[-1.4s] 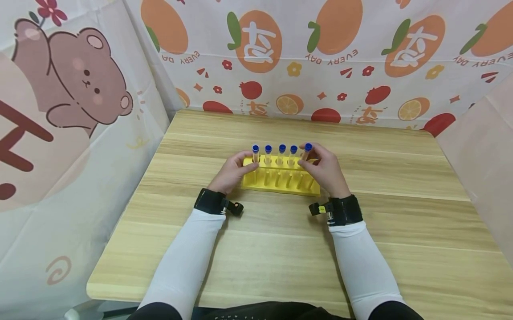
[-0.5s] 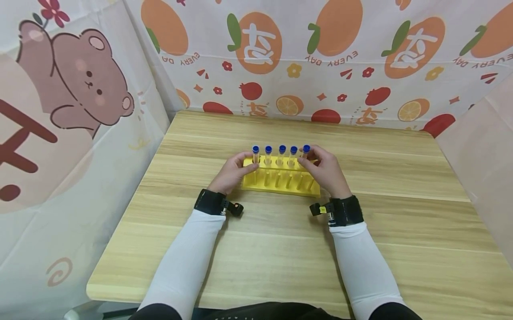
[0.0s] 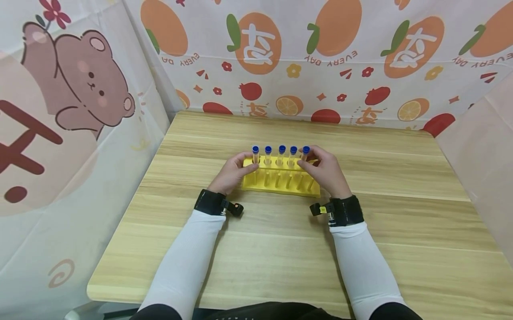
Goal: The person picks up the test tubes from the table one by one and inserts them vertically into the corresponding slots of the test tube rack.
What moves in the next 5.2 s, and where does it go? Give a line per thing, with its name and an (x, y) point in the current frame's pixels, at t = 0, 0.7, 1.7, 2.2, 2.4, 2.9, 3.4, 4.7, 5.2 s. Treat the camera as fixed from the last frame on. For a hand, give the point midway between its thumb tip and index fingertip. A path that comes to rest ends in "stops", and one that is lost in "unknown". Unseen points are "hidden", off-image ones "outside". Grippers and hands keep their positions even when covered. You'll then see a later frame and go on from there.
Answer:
right hand: (285, 157) (285, 157) (288, 154) (307, 142) (315, 140) (316, 156) (311, 167) (310, 171) (310, 171)

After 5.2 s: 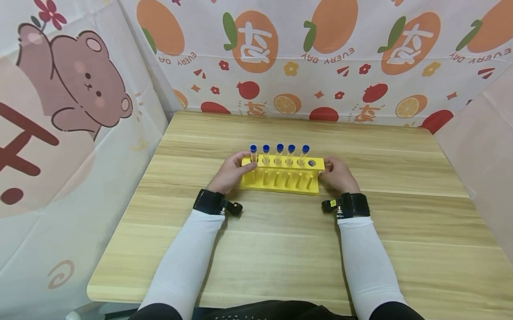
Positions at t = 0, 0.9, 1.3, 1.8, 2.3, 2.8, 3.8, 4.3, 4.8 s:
clear test tube with blue cap: (323, 180) (323, 178) (323, 177) (324, 174) (329, 166) (341, 153) (343, 150) (336, 140) (333, 140)
right hand: (308, 169) (308, 169) (308, 169) (307, 167) (310, 160) (322, 142) (330, 148) (323, 136) (319, 138)

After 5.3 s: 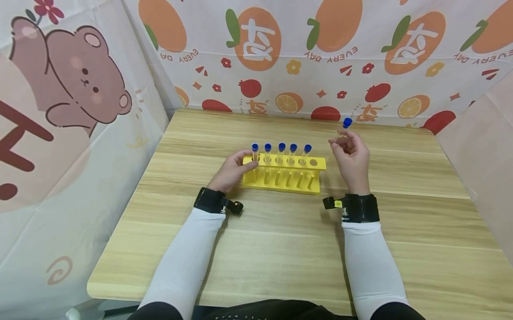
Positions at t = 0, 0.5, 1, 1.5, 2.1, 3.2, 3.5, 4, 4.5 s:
clear test tube with blue cap: (339, 140) (335, 140) (322, 146) (318, 153) (316, 157) stops
right hand: (323, 136) (318, 137) (307, 143) (303, 149) (302, 147) (299, 156) stops

